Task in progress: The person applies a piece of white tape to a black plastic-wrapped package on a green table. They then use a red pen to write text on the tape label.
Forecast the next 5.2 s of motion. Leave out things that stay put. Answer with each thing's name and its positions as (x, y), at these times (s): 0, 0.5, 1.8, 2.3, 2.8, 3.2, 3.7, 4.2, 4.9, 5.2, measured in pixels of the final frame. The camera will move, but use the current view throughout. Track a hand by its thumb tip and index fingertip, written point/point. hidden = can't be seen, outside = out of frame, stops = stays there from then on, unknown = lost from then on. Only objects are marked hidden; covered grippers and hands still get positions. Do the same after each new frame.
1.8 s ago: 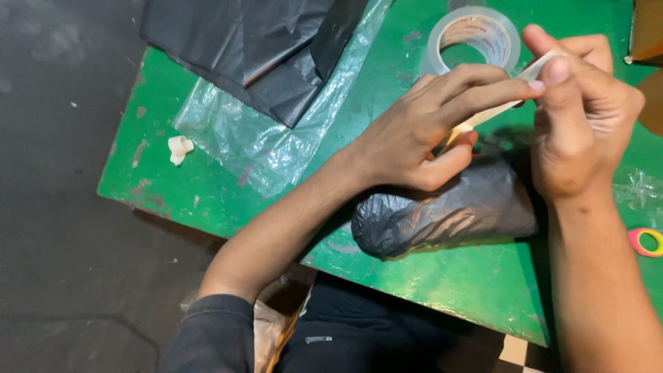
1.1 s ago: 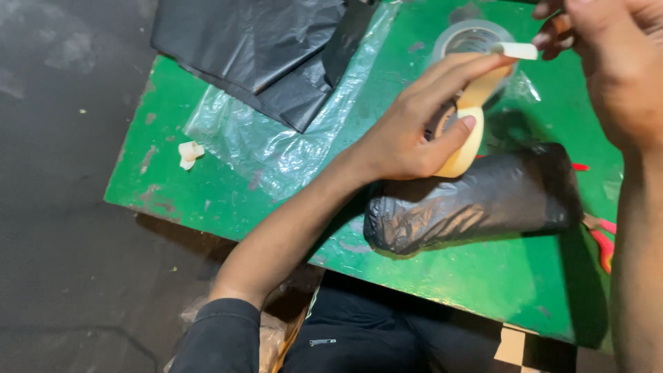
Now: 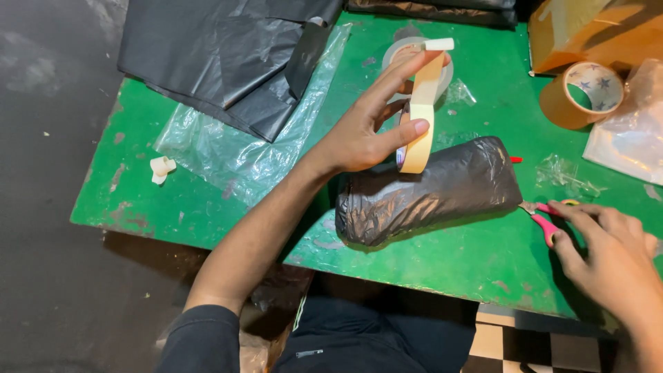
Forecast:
white masking tape roll: (414, 139) (413, 149) (418, 154) (418, 155) (417, 152) (417, 150) (430, 132) (450, 112) (469, 111) (476, 110)
strip of white tape: (430, 68) (446, 90) (448, 92) (450, 94) (453, 84) (446, 64) (463, 69) (410, 41) (458, 78) (466, 77)
pink-handled scissors: (542, 216) (580, 230) (474, 141) (481, 143) (498, 144) (548, 133) (540, 168) stops
left hand: (425, 122)/(433, 55) (435, 143)/(445, 75) (436, 144)/(450, 77) (432, 149)/(454, 76) (435, 148)/(446, 72) (431, 147)/(440, 63) (446, 150)/(444, 73) (438, 116)/(398, 33) (413, 134)/(452, 82) (419, 143)/(467, 94)
right hand: (555, 236)/(553, 206) (592, 257)/(582, 228) (513, 179)/(491, 125) (527, 178)/(489, 125) (533, 166)/(504, 130) (559, 164)/(557, 118) (478, 129)/(484, 90) (457, 134)/(471, 64) (458, 97)/(459, 91) (474, 99)/(479, 103)

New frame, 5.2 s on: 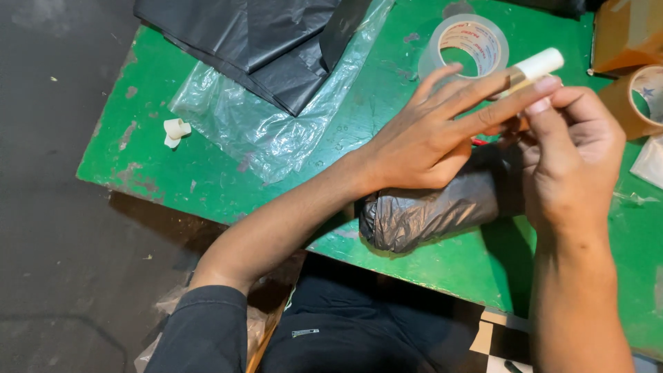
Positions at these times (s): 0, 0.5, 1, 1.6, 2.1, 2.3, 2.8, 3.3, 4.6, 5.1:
black plastic-wrapped package: (452, 199) (452, 199) (466, 209) (476, 223) (490, 223) (490, 223) (490, 223) (490, 223) (473, 188) (446, 174)
strip of white tape: (532, 73) (627, 144) (513, 201) (498, 220) (494, 217) (497, 216) (490, 210) (495, 210) (478, 170) (478, 170)
red pen: (479, 142) (479, 142) (479, 142) (479, 142) (479, 142) (479, 142) (479, 142) (479, 142) (479, 142) (523, 140)
left hand: (459, 141)/(534, 93) (457, 163)/(485, 103) (451, 226)/(473, 163) (454, 200)/(462, 189) (456, 195)/(460, 185) (454, 195)/(463, 179) (455, 187)/(452, 173) (449, 221)/(465, 181) (466, 162)/(452, 149) (427, 142)/(399, 145)
right hand: (535, 99)/(539, 105) (637, 132)/(645, 138) (500, 184)/(518, 189) (497, 192)/(507, 198) (511, 186)/(516, 201) (510, 188)/(518, 208) (499, 186)/(519, 209) (478, 222)/(489, 183) (506, 167)/(486, 153) (602, 125)/(574, 125)

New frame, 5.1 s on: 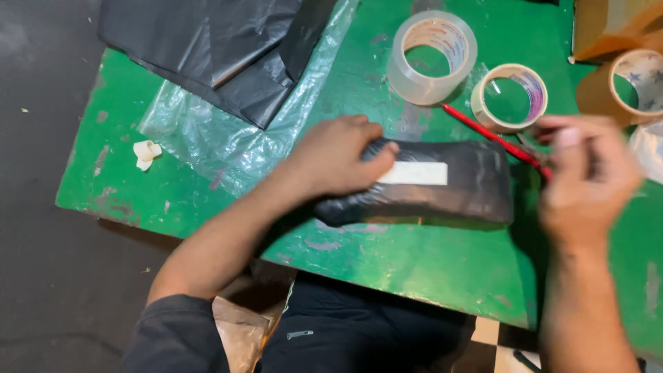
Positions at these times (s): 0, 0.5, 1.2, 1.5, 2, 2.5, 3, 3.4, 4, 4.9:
black plastic-wrapped package: (416, 182) (407, 190) (439, 201) (429, 178) (428, 172) (428, 172) (428, 172) (428, 172) (428, 172) (443, 162)
red pen: (497, 140) (488, 137) (587, 139) (492, 76) (386, 93) (400, 109) (435, 98) (448, 117) (440, 141) (518, 155)
red pen refill with end cap: hidden hidden hidden (555, 163) (544, 141) (525, 145) (510, 117) (526, 136) hidden hidden
left hand: (394, 150)/(371, 153) (388, 128)/(384, 147) (411, 239)/(442, 162) (407, 196)/(431, 133) (401, 132)/(401, 129) (387, 97)/(386, 86) (387, 97)/(397, 81) (387, 103)/(397, 92) (400, 134)/(408, 123) (421, 182)/(430, 129)
right hand: (571, 126)/(545, 124) (505, 156)/(510, 142) (562, 184)/(585, 147) (580, 123)/(528, 110) (530, 94)/(480, 109) (552, 109)/(493, 114) (533, 102)/(514, 103) (512, 112)/(496, 122) (512, 127)/(473, 128) (506, 143)/(502, 151)

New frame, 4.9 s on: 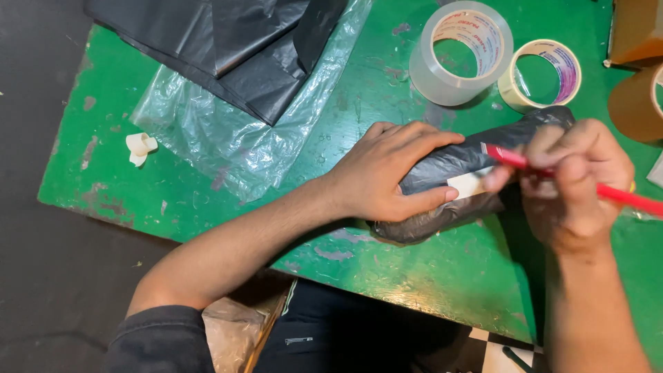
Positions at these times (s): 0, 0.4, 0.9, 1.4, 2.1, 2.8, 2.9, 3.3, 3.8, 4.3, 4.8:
black plastic-wrapped package: (471, 174) (473, 173) (479, 166) (485, 160) (481, 159) (477, 160) (479, 161) (482, 159) (474, 158) stops
red pen: (575, 180) (566, 198) (564, 196) (563, 194) (555, 182) (549, 192) (548, 192) (539, 193) (531, 198) (524, 196) (523, 197)
left hand: (451, 198)/(462, 139) (444, 185)/(458, 136) (445, 179)/(456, 144) (444, 187)/(458, 176) (447, 189)/(450, 184) (450, 180)/(442, 141) (449, 184)/(443, 137) (451, 192)/(446, 139) stops
right hand: (562, 166)/(548, 170) (541, 156)/(545, 182) (529, 169)/(529, 164) (534, 152)/(545, 176) (498, 146)/(524, 184) (513, 140)/(506, 183) (508, 142)/(495, 180) (505, 148)/(498, 187) (503, 148)/(504, 190) (496, 145)/(502, 190) (495, 147)/(502, 192)

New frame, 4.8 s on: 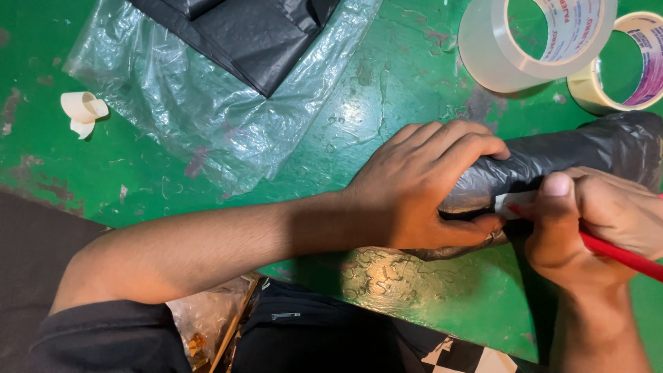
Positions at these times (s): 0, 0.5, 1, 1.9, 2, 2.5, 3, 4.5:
black plastic-wrapped package: (528, 178) (534, 179) (534, 181) (542, 183) (541, 183) (545, 184) (540, 184) (566, 188)
red pen: (595, 243) (600, 239) (601, 236) (620, 236) (613, 238) (618, 239) (608, 238) (655, 253)
right hand: (565, 169)/(556, 224) (565, 165)/(580, 231) (566, 164)/(562, 229) (592, 168)/(549, 208) (582, 170)/(550, 214) (590, 169)/(552, 210) (581, 170)/(546, 207) (584, 164)/(592, 230)

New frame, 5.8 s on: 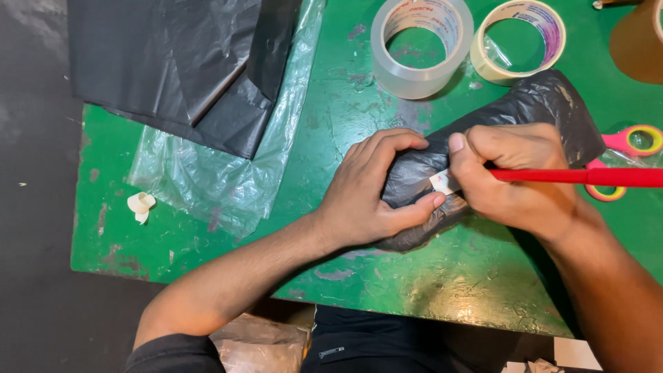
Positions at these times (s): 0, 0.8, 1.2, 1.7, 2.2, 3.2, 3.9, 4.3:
black plastic-wrapped package: (482, 161) (481, 157) (481, 157) (481, 157) (482, 158) (472, 164) (467, 164) (467, 164)
red pen: (565, 176) (564, 172) (556, 180) (560, 180) (567, 178) (583, 110) (633, 65) (634, 87)
left hand: (438, 202)/(423, 146) (437, 203)/(423, 147) (437, 204)/(422, 147) (437, 202)/(422, 146) (439, 203)/(425, 147) (433, 201)/(423, 144) (350, 101)/(356, 95) (348, 103)/(332, 125)
right hand: (455, 136)/(504, 175) (466, 130)/(515, 176) (457, 138)/(508, 177) (457, 135)/(507, 176) (468, 136)/(521, 178) (654, 83)/(579, 112) outside/(587, 38) (593, 37)/(584, 35)

